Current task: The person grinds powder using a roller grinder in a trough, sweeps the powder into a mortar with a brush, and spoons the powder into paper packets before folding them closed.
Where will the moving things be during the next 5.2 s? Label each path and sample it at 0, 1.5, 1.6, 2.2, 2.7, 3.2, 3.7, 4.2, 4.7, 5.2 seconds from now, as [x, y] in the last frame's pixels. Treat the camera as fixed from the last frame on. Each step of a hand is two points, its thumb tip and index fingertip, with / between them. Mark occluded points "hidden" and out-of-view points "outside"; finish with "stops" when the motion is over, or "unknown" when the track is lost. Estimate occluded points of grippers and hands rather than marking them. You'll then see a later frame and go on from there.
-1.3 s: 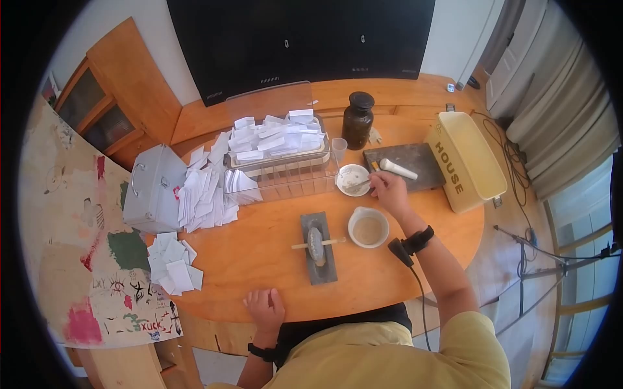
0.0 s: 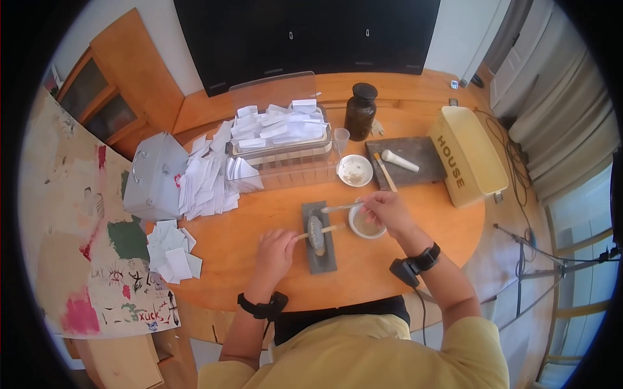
small metal spoon: [343, 207] [371, 165] [370, 166] [360, 174] [345, 204] [378, 210] [385, 217] [372, 216] [398, 217] [398, 217]
white ceramic mortar: [367, 223] [367, 223] [367, 223] [367, 223] [367, 223] [367, 223] [367, 223] [369, 214] [394, 210] [391, 216]
right hand: [365, 201]/[361, 202] [384, 165]/[382, 165] [383, 165]/[380, 166] [375, 173]/[372, 173] [364, 199]/[360, 201] [394, 207]/[390, 208] [386, 224]/[399, 206] [365, 233]/[374, 193] [361, 229]/[370, 208] [339, 242]/[343, 238]

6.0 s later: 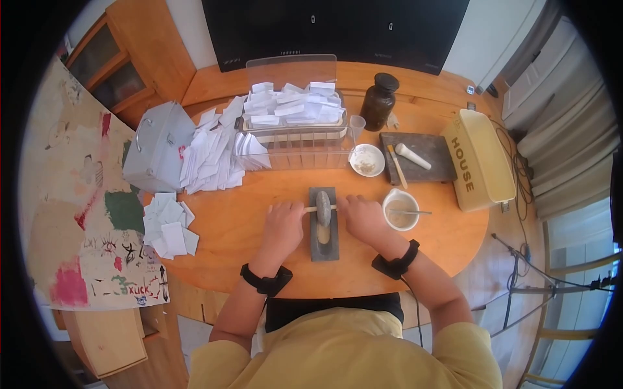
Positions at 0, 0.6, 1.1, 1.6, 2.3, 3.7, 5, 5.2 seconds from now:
stone grinding wheel with wooden axle: [323, 208] [323, 215] [325, 225] [324, 226] [324, 226] [324, 215] [325, 222] [325, 227]
left hand: [301, 212]/[300, 214] [301, 218]/[300, 221] [309, 214]/[301, 230] [308, 213]/[303, 232] [308, 212]/[303, 231] [309, 201]/[304, 221] [310, 209]/[306, 229] [309, 211]/[305, 231]
right hand: [348, 212]/[346, 208] [348, 219]/[348, 216] [345, 232]/[344, 228] [344, 233]/[344, 229] [345, 232]/[345, 229] [346, 222]/[345, 219] [348, 230]/[346, 226] [347, 233]/[347, 229]

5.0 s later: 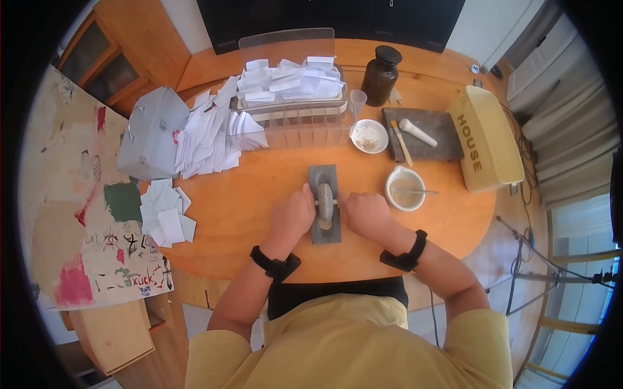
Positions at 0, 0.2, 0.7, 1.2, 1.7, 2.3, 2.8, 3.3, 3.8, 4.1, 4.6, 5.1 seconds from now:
right hand: [350, 211]/[348, 207] [349, 214]/[349, 210] [347, 216]/[348, 210] [348, 216]/[349, 212] [347, 208]/[348, 206] [346, 206]/[347, 202] [345, 204]/[347, 202] [348, 215]/[348, 211] [338, 197]/[349, 209] [340, 186]/[349, 202] [339, 184]/[347, 191] [340, 176]/[346, 180]

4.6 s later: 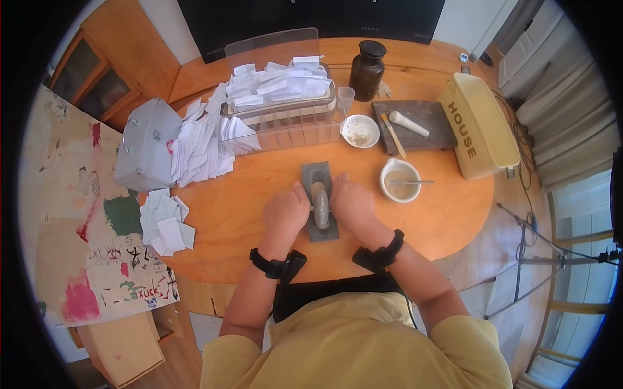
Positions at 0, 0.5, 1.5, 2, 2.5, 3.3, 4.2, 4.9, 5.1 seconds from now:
stone grinding wheel with wooden axle: [320, 208] [317, 197] [319, 200] [319, 201] [320, 205] [317, 193] [317, 191] [318, 202] [316, 203]
left hand: [299, 185]/[297, 206] [298, 183]/[297, 203] [300, 188]/[298, 206] [299, 186]/[298, 206] [299, 187]/[298, 203] [299, 183]/[297, 193] [298, 177]/[296, 197] [301, 187]/[299, 205] [302, 190]/[298, 206]
right hand: [333, 180]/[341, 187] [333, 173]/[339, 176] [334, 175]/[339, 179] [335, 178]/[338, 179] [334, 181]/[337, 180] [333, 173]/[335, 171] [334, 172]/[337, 168] [335, 177]/[339, 175] [335, 178]/[340, 179]

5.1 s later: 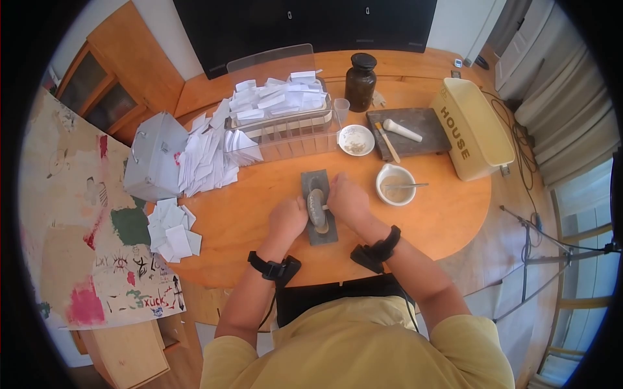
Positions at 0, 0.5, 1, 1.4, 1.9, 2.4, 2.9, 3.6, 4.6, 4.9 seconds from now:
left hand: [302, 197]/[299, 213] [299, 198]/[296, 213] [298, 180]/[301, 195] [294, 178]/[293, 184] [292, 181]/[292, 183] [294, 187]/[293, 183] [296, 189]/[295, 184] [297, 191]/[295, 197] [296, 190]/[296, 198] [295, 191]/[293, 192]
right hand: [333, 184]/[338, 185] [334, 181]/[340, 184] [331, 173]/[338, 178] [327, 180]/[335, 173] [329, 173]/[333, 170] [333, 182]/[340, 171] [331, 175]/[337, 177] stops

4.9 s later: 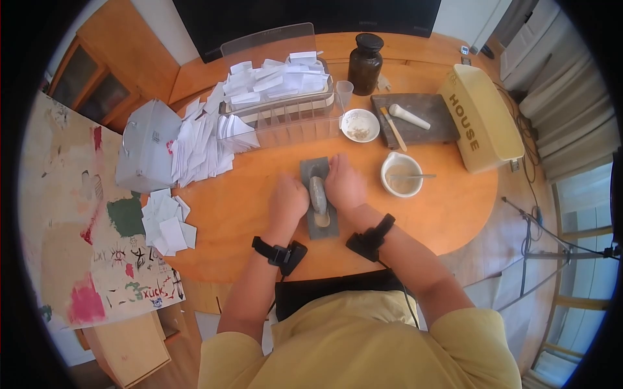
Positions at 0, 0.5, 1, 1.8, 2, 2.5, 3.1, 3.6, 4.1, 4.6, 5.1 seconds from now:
left hand: [294, 180]/[292, 181] [296, 188]/[289, 182] [294, 179]/[287, 173] [296, 187]/[290, 175] [297, 190]/[291, 180] [296, 179]/[289, 170] [296, 175]/[288, 163] [297, 174]/[289, 161] [296, 174]/[290, 164] [296, 180]/[290, 166] [298, 186]/[290, 171]

